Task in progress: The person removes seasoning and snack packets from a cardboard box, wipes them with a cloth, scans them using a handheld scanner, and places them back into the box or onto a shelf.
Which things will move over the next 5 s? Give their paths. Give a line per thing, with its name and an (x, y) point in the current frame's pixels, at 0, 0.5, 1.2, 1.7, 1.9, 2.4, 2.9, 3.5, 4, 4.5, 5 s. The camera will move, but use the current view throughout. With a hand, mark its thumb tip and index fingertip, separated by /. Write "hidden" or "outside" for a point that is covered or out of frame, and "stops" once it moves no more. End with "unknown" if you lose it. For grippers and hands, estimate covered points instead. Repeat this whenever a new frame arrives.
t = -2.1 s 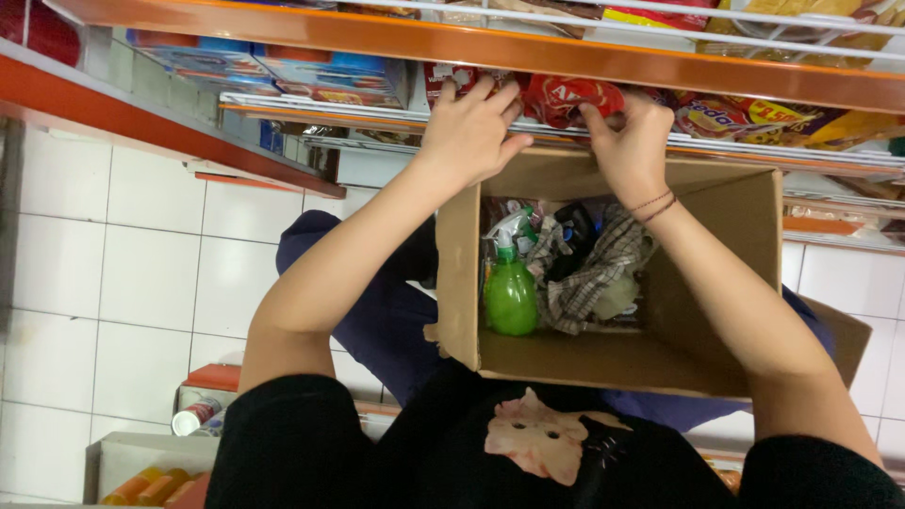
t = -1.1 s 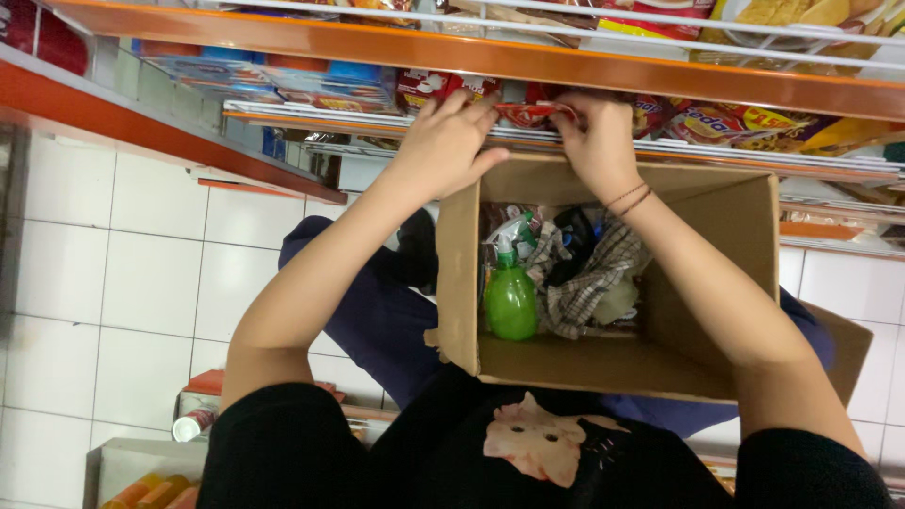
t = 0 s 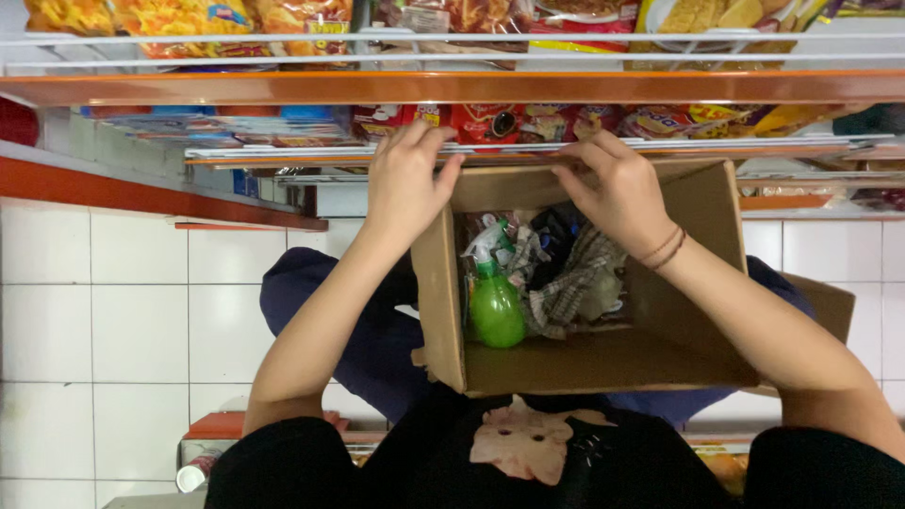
brown Safari chocolate sprinkles packet: hidden hidden (617, 305) (617, 305) (608, 310) (611, 308) (637, 318) (670, 276) (682, 246) (674, 271) (709, 269)
pale green cloth: (601, 294) (601, 294) hidden hidden hidden hidden hidden (635, 192) (612, 161) (636, 185) (569, 181)
checkered cloth: (568, 283) (570, 285) (588, 251) (592, 253) (589, 251) (588, 254) (608, 248) (630, 327) stops
left hand: (459, 158)/(451, 137) (565, 268)/(558, 250) (593, 285)/(591, 281) (592, 261)/(608, 250) (620, 245)/(630, 238) (628, 286)/(644, 256) (618, 300)/(643, 296) (597, 263)/(668, 220) (601, 176)/(622, 142) (632, 173)/(622, 161) (584, 183)/(577, 146)
right hand: (558, 170)/(566, 151) (614, 262)/(615, 247) (620, 254)/(621, 236) (619, 256)/(619, 234) (617, 256)/(618, 233) (622, 255)/(620, 233) (645, 232)/(648, 214) (635, 262)/(653, 171) (659, 259)/(659, 206) (692, 227)/(654, 210) (751, 236)/(715, 206)

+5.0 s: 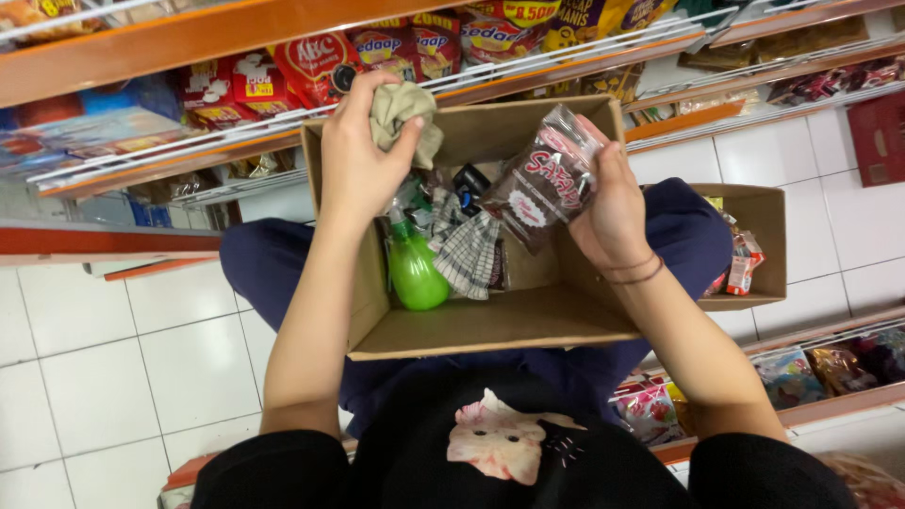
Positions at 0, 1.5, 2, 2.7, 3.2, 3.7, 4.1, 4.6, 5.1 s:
brown Safari chocolate sprinkles packet: (546, 178) hidden hidden (741, 58) (776, 83) (716, 97) (670, 152) (775, 106) (766, 119)
pale green cloth: (404, 119) (787, 51) (815, 30) (883, 45) (733, 121) (744, 102) outside (721, 131) (718, 221)
left hand: (418, 118)/(394, 79) (593, 204)/(617, 119) (595, 195)/(648, 146) (611, 208)/(673, 162) (543, 95)/(583, 101) (572, 212)/(612, 190) (648, 140)/(662, 84) (588, 204)/(609, 193) (581, 214)/(593, 194)
right hand: (612, 139)/(574, 116) (623, 165)/(601, 137) (665, 127)/(615, 97) (725, 109)/(647, 83) (742, 106)/(729, 64) (719, 110)/(659, 78) (664, 131)/(615, 126) (828, 118)/(802, 65) (803, 149)/(776, 95)

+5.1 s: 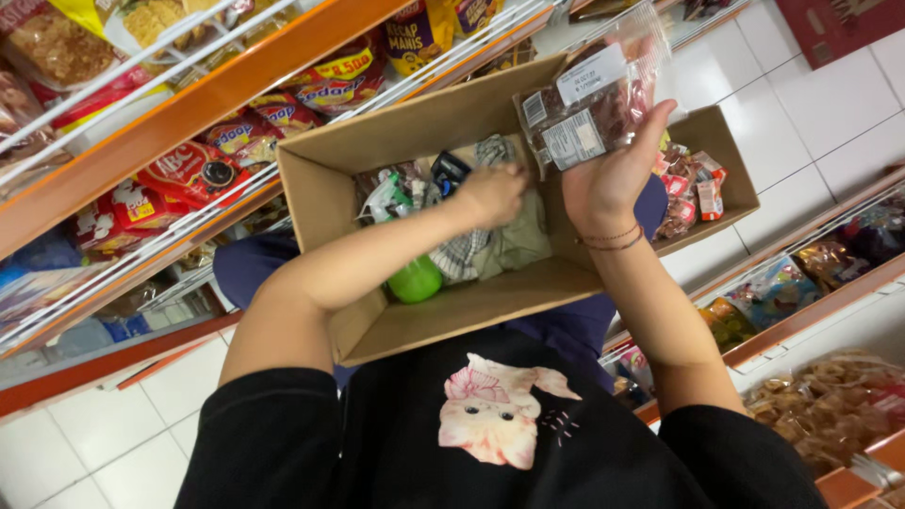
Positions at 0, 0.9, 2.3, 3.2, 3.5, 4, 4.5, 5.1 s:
brown Safari chocolate sprinkles packet: (594, 96) (604, 101) (575, 106) (544, 106) (536, 153) (600, 125) (601, 105) (571, 126)
checkered cloth: (460, 247) (497, 154) (442, 169) (453, 167) (438, 159) (475, 192) (531, 256) (531, 256)
black handheld barcode scanner: (450, 173) (450, 173) (450, 173) (450, 173) (450, 173) (450, 173) (450, 173) (469, 170)
left hand: (518, 201)/(525, 175) (478, 151)/(464, 111) (478, 222)/(490, 213) (496, 211)/(533, 189) (499, 178)/(540, 152) (516, 233)/(567, 215) (498, 192)/(501, 194) (473, 205)/(464, 194)
right hand: (676, 97)/(633, 46) (671, 103)/(642, 42) (678, 88)/(608, 37) (628, 139)/(539, 80) (559, 151)/(503, 124) (691, 113)/(612, 72) (646, 86)/(619, 26) (603, 103)/(541, 109)

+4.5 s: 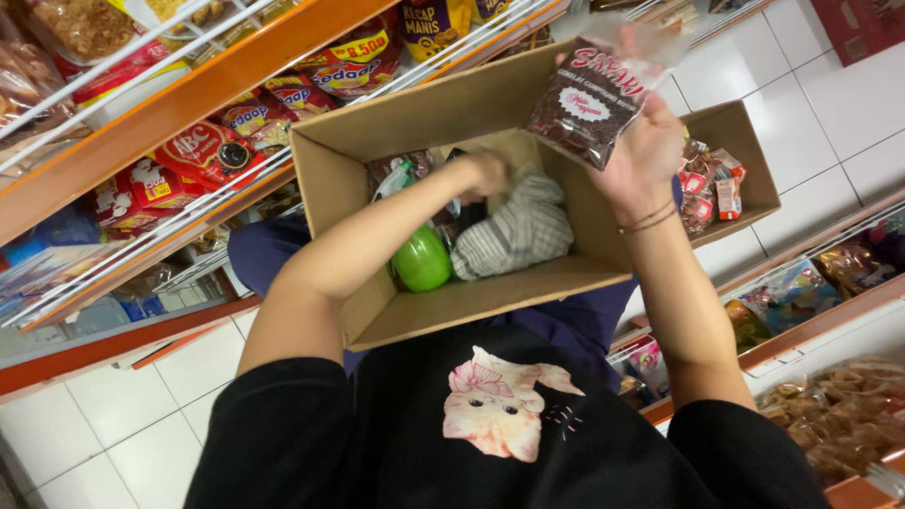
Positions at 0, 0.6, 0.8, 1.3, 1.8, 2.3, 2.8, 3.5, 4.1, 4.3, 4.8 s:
brown Safari chocolate sprinkles packet: (600, 93) (569, 115) (556, 108) (651, 77) (645, 85) (567, 96) (529, 89) outside outside outside outside
black handheld barcode scanner: (464, 191) (469, 157) (478, 150) hidden hidden hidden hidden hidden hidden hidden hidden
left hand: (500, 186)/(504, 187) (475, 198)/(467, 187) (493, 166)/(473, 169) (495, 197)/(485, 171) (518, 241)/(514, 196) (499, 220)/(504, 127) (452, 172)/(443, 115) (452, 75)/outside (442, 57)/outside (446, 57)/outside (447, 57)/outside
right hand: (645, 74)/(619, 13) (601, 91)/(540, 97) (568, 131)/(553, 89) (654, 105)/(702, 62) (647, 121)/(696, 82) (572, 161)/(580, 86) (538, 122)/(534, 86) outside outside outside outside

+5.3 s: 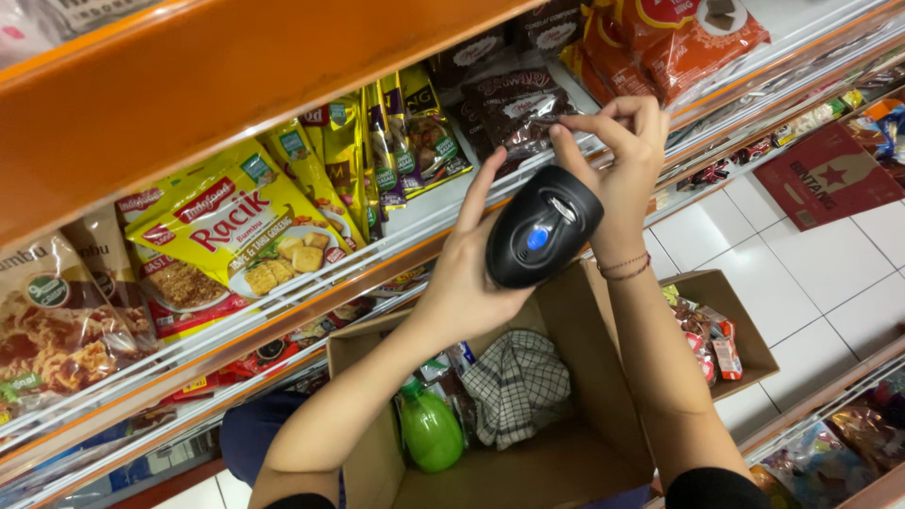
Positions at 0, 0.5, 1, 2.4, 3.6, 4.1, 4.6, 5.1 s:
brown Safari chocolate sprinkles packet: (520, 110) (524, 105) (455, 106) stops
brown Safari chocolate sprinkles packet: hidden hidden hidden hidden (519, 326) (541, 335) (606, 310) (605, 306)
black handheld barcode scanner: (543, 226) (556, 224) (542, 207) (462, 325) (455, 321) (453, 311) (535, 370) (532, 379)
left hand: (537, 272)/(541, 206) (540, 276)/(546, 217) (543, 257)/(537, 195) (471, 359)/(458, 327) (471, 369)/(466, 343) (475, 354)/(476, 301) (540, 406)/(532, 363) (523, 409)/(523, 377)
right hand: (553, 133)/(569, 122) (537, 162)/(545, 140) (540, 165)/(548, 148) (489, 313)/(479, 283) (564, 313)/(560, 310) (618, 339)/(535, 309) (606, 325)/(589, 292) (601, 314)/(602, 288)

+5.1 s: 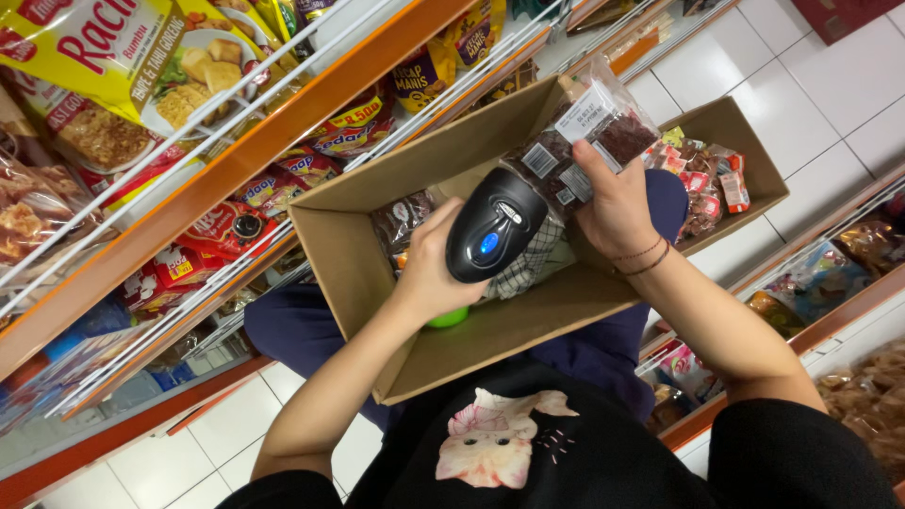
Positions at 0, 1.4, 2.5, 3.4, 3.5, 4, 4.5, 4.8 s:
brown Safari chocolate sprinkles packet: (584, 139) (564, 158) outside outside outside outside outside outside
black handheld barcode scanner: (496, 226) (429, 207) stops
left hand: (491, 261)/(487, 226) (541, 242)/(533, 147) outside outside outside outside outside (441, 89)/(422, 69)
right hand: (578, 147)/(580, 118) (557, 179)/(571, 128) outside outside outside outside outside outside

